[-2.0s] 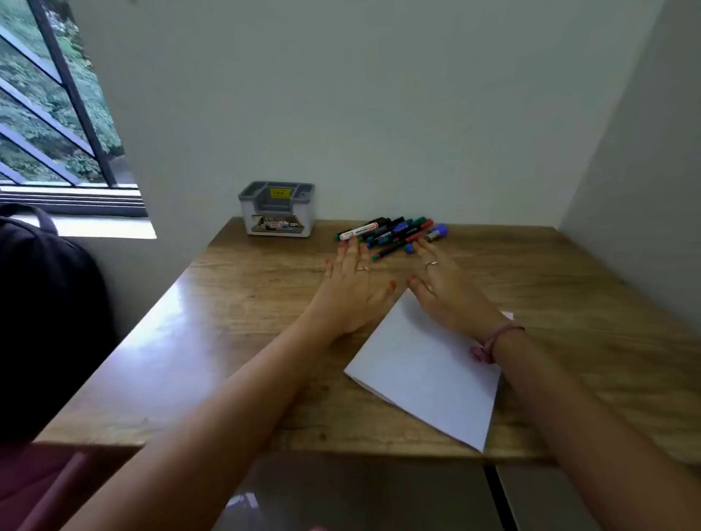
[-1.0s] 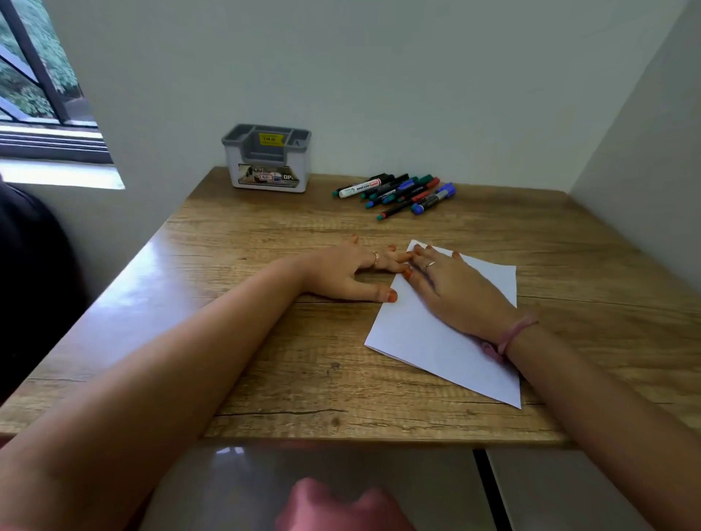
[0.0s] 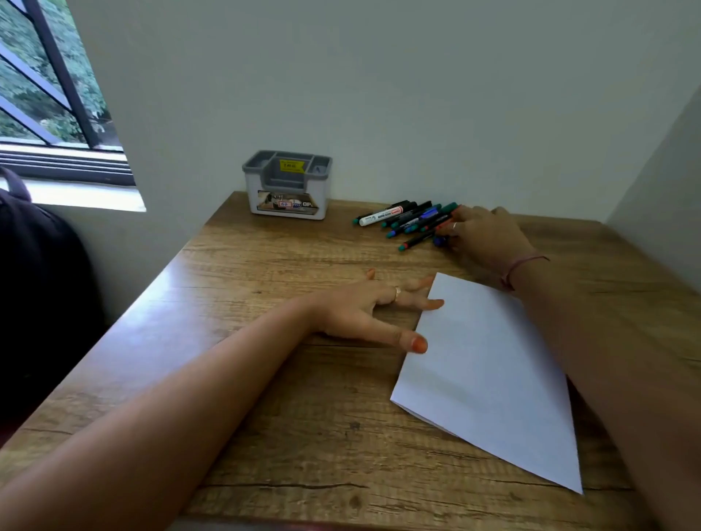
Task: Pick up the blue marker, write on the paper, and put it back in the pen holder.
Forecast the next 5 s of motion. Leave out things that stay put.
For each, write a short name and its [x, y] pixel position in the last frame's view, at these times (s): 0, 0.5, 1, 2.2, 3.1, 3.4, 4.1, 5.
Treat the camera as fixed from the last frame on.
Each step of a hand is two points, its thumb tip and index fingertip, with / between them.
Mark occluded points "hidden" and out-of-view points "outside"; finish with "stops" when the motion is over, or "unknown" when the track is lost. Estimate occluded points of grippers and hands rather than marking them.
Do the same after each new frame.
thick black and silver marker with blue end: [447, 235] [471, 192] [448, 232] [471, 224] [472, 266] [469, 273] [448, 317] [449, 325]
left hand: [421, 342]/[445, 299] [427, 288]/[414, 236] [432, 257]/[442, 259] [445, 251]/[457, 256] [427, 337]/[431, 310] [425, 346]/[410, 330] [411, 353]/[396, 326] [404, 370]/[405, 339]
right hand: [452, 232]/[435, 223] [492, 168]/[487, 159] [466, 216]/[456, 210] [450, 231]/[422, 230] [462, 247]/[461, 264] [448, 267]/[415, 287] [409, 360]/[406, 356] [404, 369]/[406, 365]

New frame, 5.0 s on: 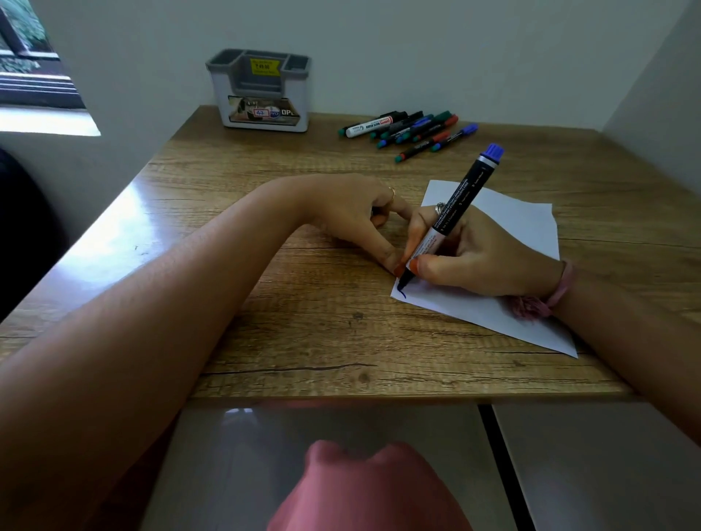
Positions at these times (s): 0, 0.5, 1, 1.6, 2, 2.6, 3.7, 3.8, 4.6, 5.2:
thick black and silver marker with blue end: [451, 216] [455, 214] [459, 208] [457, 211] [459, 207] [454, 206] [466, 113] [468, 113] [406, 120] [402, 134]
wide blue marker cap: hidden hidden hidden hidden hidden hidden [377, 147] [376, 140] [353, 95] [352, 115]
left hand: [406, 265]/[406, 233] [412, 267]/[419, 236] [417, 266]/[432, 242] [411, 258]/[419, 242] [412, 256]/[424, 232] [408, 257]/[421, 214] [389, 165]/[374, 117] [389, 158]/[375, 114] [340, 88]/[344, 74] [348, 106]/[343, 96]
right hand: [407, 259]/[407, 260] [412, 260]/[416, 256] [413, 254]/[412, 253] [413, 255]/[418, 254] [414, 251]/[418, 250] [413, 250]/[413, 250] [438, 109]/[429, 117] [443, 110]/[434, 119] [411, 141]/[412, 126] [414, 141]/[399, 152]

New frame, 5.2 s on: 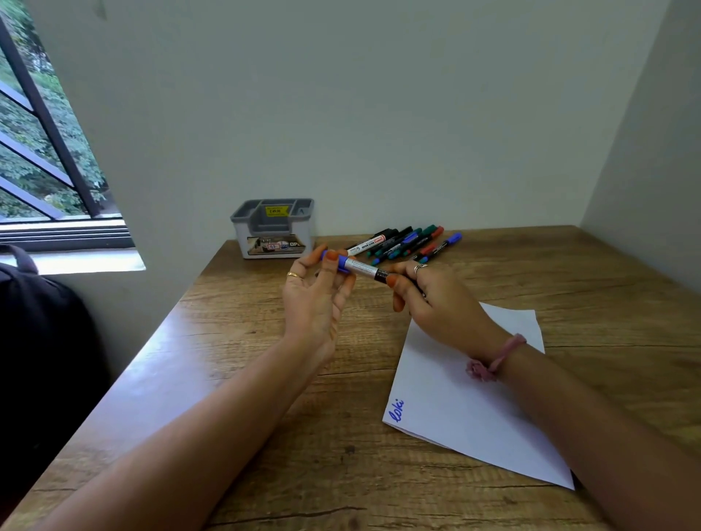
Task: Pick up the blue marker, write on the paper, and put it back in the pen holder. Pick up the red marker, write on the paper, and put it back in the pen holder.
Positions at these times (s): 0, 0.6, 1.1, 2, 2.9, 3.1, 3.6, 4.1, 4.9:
thick black and silver marker with blue end: [379, 274] [366, 268] [265, 189] [246, 192] stops
slim black marker with red trim: [412, 260] [412, 260] [412, 260] [412, 260] [412, 260] [412, 260] [414, 258] [410, 256] [436, 242]
wide blue marker cap: [338, 261] [334, 244] [243, 160] [238, 172] [238, 179] stops
red marker cap: [427, 250] [427, 250] [427, 250] [427, 250] [427, 250] [427, 250] [429, 249] [427, 250] [401, 280]
left hand: [335, 254]/[331, 246] [367, 267]/[335, 227] [268, 185]/[233, 148] [247, 190]/[232, 161] [261, 168]/[240, 142] [295, 171]/[283, 152] [414, 250]/[402, 250] [396, 262]/[391, 262] [426, 242]/[428, 270]
right hand: [391, 275]/[381, 284] [381, 274]/[369, 287] [377, 320]/[371, 306] [383, 317]/[360, 293] [369, 315]/[362, 296] [373, 314]/[364, 296] [376, 314]/[371, 296] [377, 312]/[373, 294] [418, 248]/[413, 252]

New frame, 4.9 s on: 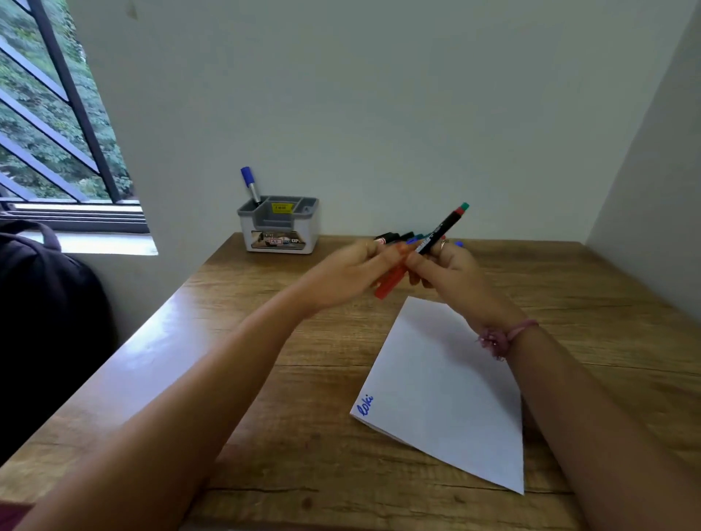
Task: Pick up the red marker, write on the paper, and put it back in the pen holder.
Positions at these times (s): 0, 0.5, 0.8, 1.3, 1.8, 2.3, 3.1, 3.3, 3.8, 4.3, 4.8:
slim black marker with red trim: [424, 247] [422, 243] [424, 243] [417, 264] [415, 330] [415, 328] [415, 327] [417, 326] [418, 325] stops
red marker cap: [390, 282] [378, 294] [372, 301] [361, 312] [363, 318] stops
left hand: [408, 246]/[411, 273] [401, 260]/[407, 281] [405, 261]/[416, 276] [387, 345]/[381, 323] [380, 353]/[385, 329] [375, 372]/[397, 324] [374, 367]/[396, 324] [374, 366]/[396, 324] stops
right hand: [404, 251]/[398, 255] [400, 252]/[380, 254] [404, 249]/[379, 253] [397, 262]/[388, 273] [380, 352]/[375, 354] [381, 360]/[383, 358] [385, 359]/[383, 358] [382, 361]/[385, 359] [387, 356]/[383, 356] stops

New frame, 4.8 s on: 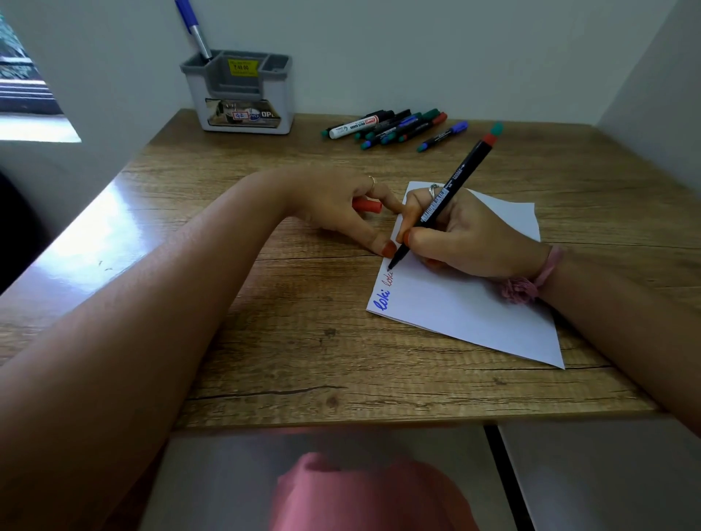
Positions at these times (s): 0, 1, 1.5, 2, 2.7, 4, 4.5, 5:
slim black marker with red trim: [446, 196] [483, 146] [451, 150] [431, 131] [422, 137] outside [194, 13] [201, 46]
red marker cap: [367, 205] [385, 156] [388, 157] [378, 105] [378, 107] outside outside [190, 14]
left hand: [398, 249]/[409, 213] [380, 166]/[385, 162] [393, 169]/[398, 161] [388, 106]/[378, 85] [396, 110]/[392, 80] outside outside [192, 35]/[165, 0]
right hand: [404, 238]/[401, 237] [460, 136]/[464, 144] [461, 142]/[440, 131] [450, 133]/[447, 149] [448, 135]/[435, 178] [407, 209]/[390, 170] stops

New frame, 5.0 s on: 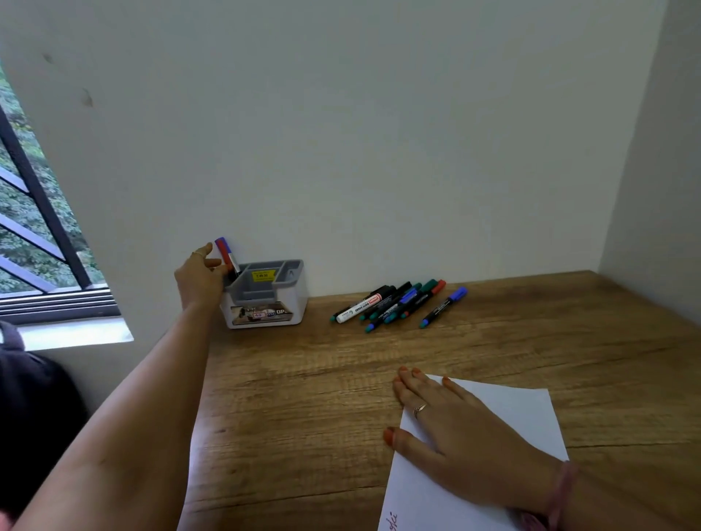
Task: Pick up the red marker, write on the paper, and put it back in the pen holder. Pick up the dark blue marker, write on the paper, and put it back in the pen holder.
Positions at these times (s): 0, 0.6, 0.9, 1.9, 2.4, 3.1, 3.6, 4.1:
slim black marker with dark blue trim: [442, 308] [442, 308] [442, 308] [427, 300] [349, 326] [374, 381] [413, 357] [428, 328]
slim dark blue marker cap: [458, 294] [458, 294] [458, 294] [440, 309] [367, 363] [391, 419] [393, 395] hidden
left hand: [223, 264]/[207, 244] [325, 268]/[326, 253] [394, 296]/[392, 285] [410, 287]/[408, 275] [327, 268]/[324, 253] [356, 316]/[359, 307] [410, 350]/[421, 395] [417, 343]/[421, 374]
right hand: [394, 433]/[382, 368] [393, 433]/[385, 370] [386, 426]/[389, 370] [393, 412]/[389, 373] [404, 396]/[392, 406] [380, 362]/[376, 391] [402, 360]/[403, 370] [419, 322]/[409, 345]

